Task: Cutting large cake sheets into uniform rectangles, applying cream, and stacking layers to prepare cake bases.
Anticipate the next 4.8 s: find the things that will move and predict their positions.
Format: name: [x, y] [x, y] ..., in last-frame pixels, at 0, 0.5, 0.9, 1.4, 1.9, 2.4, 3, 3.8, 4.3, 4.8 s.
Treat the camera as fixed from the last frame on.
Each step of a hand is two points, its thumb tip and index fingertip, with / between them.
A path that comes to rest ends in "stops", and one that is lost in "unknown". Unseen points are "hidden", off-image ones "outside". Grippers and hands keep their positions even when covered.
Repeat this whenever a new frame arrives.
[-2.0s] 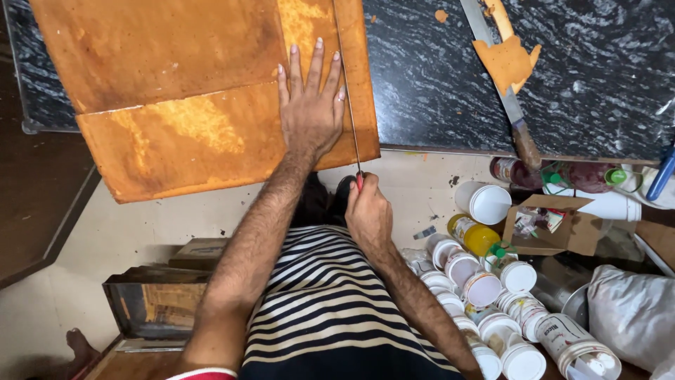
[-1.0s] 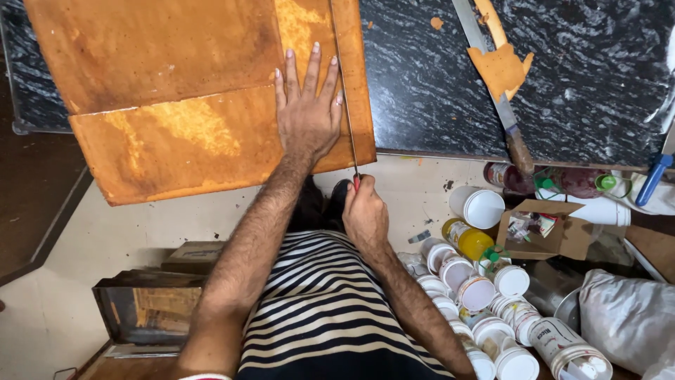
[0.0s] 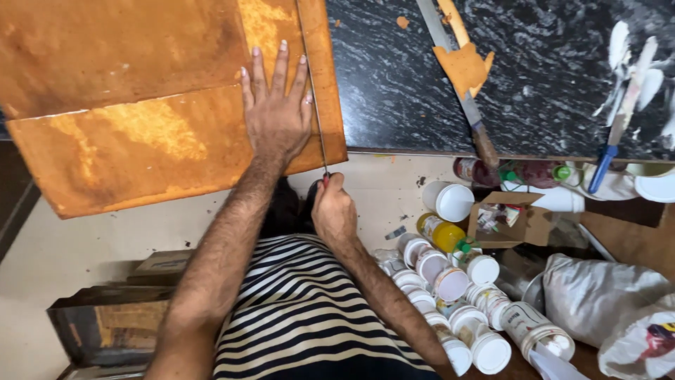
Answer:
red-handled long knife: [315, 106] [317, 107] [313, 93] [314, 109] [316, 114] [315, 117] [344, 95] [422, 74] [465, 41] [518, 7]
long narrow cake crust strip: [324, 82] [324, 82] [324, 82] [324, 82] [324, 82] [324, 82] [366, 37] outside outside outside
brown-topped rectangular cake piece: [276, 65] [279, 70] [272, 59] [274, 80] [277, 100] [279, 88] [262, 41] [288, 44] [298, 41] [314, 42]
left hand: [309, 94]/[302, 60] [309, 95]/[303, 60] [303, 94]/[298, 58] [306, 96]/[298, 61] [306, 96]/[299, 60] [306, 93]/[299, 56] [301, 89]/[292, 46] [306, 28]/outside [317, 45]/outside [325, 53]/[274, 1]
right hand: [320, 184]/[331, 185] [319, 181]/[332, 182] [319, 174]/[330, 174] [322, 182]/[333, 182] [320, 177]/[330, 178] [327, 197]/[337, 196] [349, 158]/[360, 157] [403, 152]/[413, 154] [504, 101]/[513, 96] [535, 22]/[556, 0]

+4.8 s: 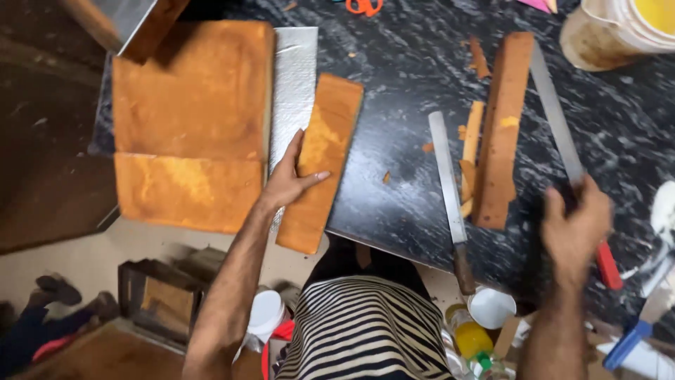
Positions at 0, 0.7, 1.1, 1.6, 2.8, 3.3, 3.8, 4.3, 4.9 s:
red-handled long knife: [571, 158] [566, 167] [563, 172] stops
wooden-handled long knife: [450, 201] [450, 201] [450, 210] [422, 236] [512, 248] [513, 252] [526, 246] [535, 239] [535, 239]
long narrow cake crust strip: [503, 129] [488, 46] [516, 91] stops
brown-topped rectangular cake piece: [321, 164] [324, 166] [343, 181] [349, 182] [428, 230] [439, 232] [443, 231] [433, 228] [413, 221]
left hand: [325, 175]/[299, 131] [329, 191]/[308, 144] [357, 203]/[324, 168] [361, 218]/[329, 187] [466, 280]/[491, 229] [499, 270]/[522, 229] [515, 292]/[527, 238] [388, 238]/[363, 182] [415, 261]/[425, 219]
right hand: [547, 194]/[581, 179] [494, 77]/[517, 11] [453, 278]/[472, 254] [441, 301]/[444, 289] [502, 321]/[520, 308] [507, 319]/[523, 307] [518, 314]/[540, 300] [466, 270]/[496, 229] [421, 253]/[455, 219]

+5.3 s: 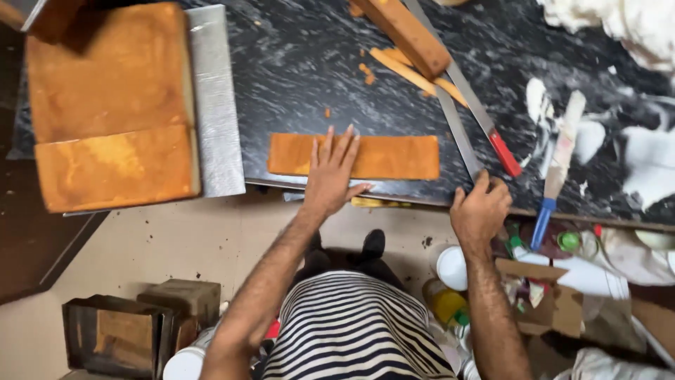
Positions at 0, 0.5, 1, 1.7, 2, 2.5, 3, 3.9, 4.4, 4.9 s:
wooden-handled long knife: [469, 155] [457, 192] [473, 142] [455, 152] stops
blue-handled icing spatula: [558, 169] [558, 169] [558, 169] [558, 169] [540, 165] [589, 160] outside outside [538, 189] [578, 159]
brown-topped rectangular cake piece: [353, 156] [380, 148] [375, 150] [293, 112] [284, 97] [301, 91] [310, 91] [308, 96] [304, 94] [302, 96]
left hand: [372, 189]/[357, 135] [434, 177]/[442, 123] [385, 158]/[355, 115] [291, 86]/[262, 60] [290, 102]/[264, 70] [303, 100]/[279, 68] [313, 116]/[298, 80] [317, 124]/[288, 88] [318, 116]/[289, 97] [316, 115]/[281, 89]
right hand: [454, 186]/[483, 164] [469, 229]/[465, 219] [481, 179]/[491, 156] [317, 220]/[318, 207] [489, 197]/[502, 191] [511, 179]/[532, 167] outside [667, 211]/[674, 209] [550, 225]/[542, 218] [586, 213]/[583, 197]

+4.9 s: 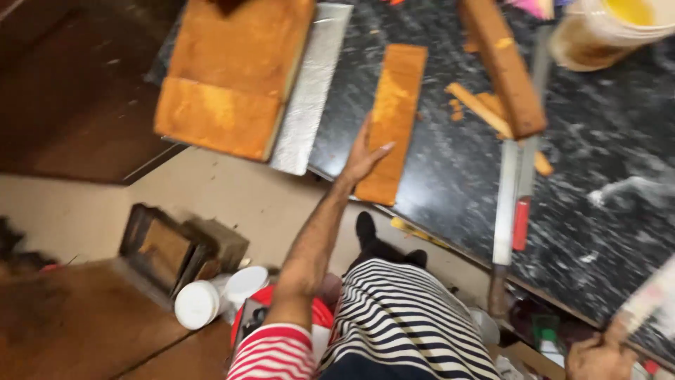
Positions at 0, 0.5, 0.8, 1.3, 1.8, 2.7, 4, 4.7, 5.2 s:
wooden-handled long knife: [504, 227] [504, 227] [504, 227] [504, 227] [504, 227] [513, 258] [445, 213] [414, 215] [392, 199]
blue-handled icing spatula: [643, 301] outside outside outside outside [586, 315] stops
brown-topped rectangular cake piece: [391, 123] [384, 110] [377, 113] [388, 105] [397, 121] [412, 143] [386, 159] [395, 164] [404, 170]
left hand: [395, 144]/[377, 110] [405, 134]/[396, 98] [398, 134]/[389, 98] [410, 133]/[402, 96] [400, 161]/[384, 128] [414, 73]/[408, 45] [441, 217]/[465, 172] [443, 227]/[469, 173] [377, 198]/[382, 139]
right hand: [628, 360]/[632, 342] outside outside outside [644, 343]/[673, 338] [491, 295]/[505, 294] [435, 244]/[427, 250] [400, 248]/[393, 251] [377, 228]/[371, 233]

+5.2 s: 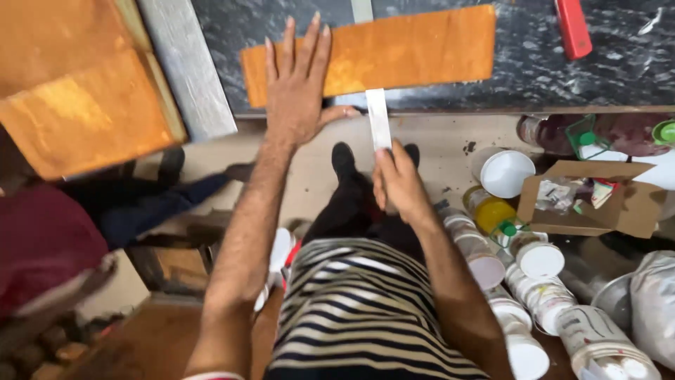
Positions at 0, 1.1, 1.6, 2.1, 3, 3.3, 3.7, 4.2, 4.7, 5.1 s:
wooden-handled long knife: [376, 102] [276, 100] [277, 131] [575, 88] outside stops
blue-handled icing spatula: outside outside outside outside outside outside outside outside outside [470, 33]
brown-topped rectangular cake piece: [369, 55] [360, 48] [357, 49] [348, 47] outside outside stops
pale yellow cake layer: hidden hidden hidden hidden [327, 47] [323, 23] [367, 5] [370, 19] [367, 10] [374, 34]
left hand: [362, 118]/[324, 30] [247, 60]/[211, 25] [291, 87]/[226, 21] [290, 97]/[230, 17] outside [320, 79]/outside [363, 56]/outside [410, 17]/outside [345, 15]/[275, 6] [304, 71]/[264, 56]
right hand: [380, 152]/[375, 161] [285, 152]/[284, 160] [290, 174]/[287, 174] [535, 175]/[550, 164] outside [340, 94]/[361, 12] outside outside outside [529, 43]/[506, 17]

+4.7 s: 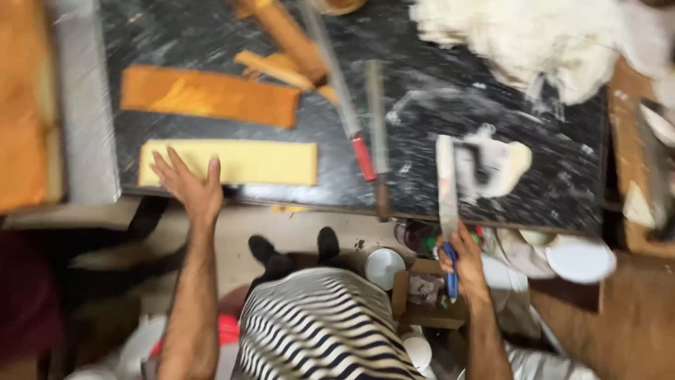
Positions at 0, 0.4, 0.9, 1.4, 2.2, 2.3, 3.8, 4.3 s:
blue-handled icing spatula: [448, 216] [275, 189] [308, 194] [339, 194] [491, 241] [493, 273] [233, 219] [273, 231]
pale yellow cake layer: [229, 164] [237, 176] [231, 185] [232, 176] [265, 166] stops
left hand: [218, 161]/[168, 148] [186, 190]/[156, 174] [198, 213]/[157, 181] [193, 211]/[153, 177] [209, 196]/[167, 159] [210, 194]/[169, 156] [136, 194]/[124, 156] [41, 145]/outside
right hand: [456, 237]/[454, 219] [311, 201]/[300, 186] [341, 201]/[323, 190] [370, 209]/[349, 194] [489, 256]/[480, 253] [503, 283]/[494, 274] [241, 250]/[253, 231] [274, 265]/[292, 248]

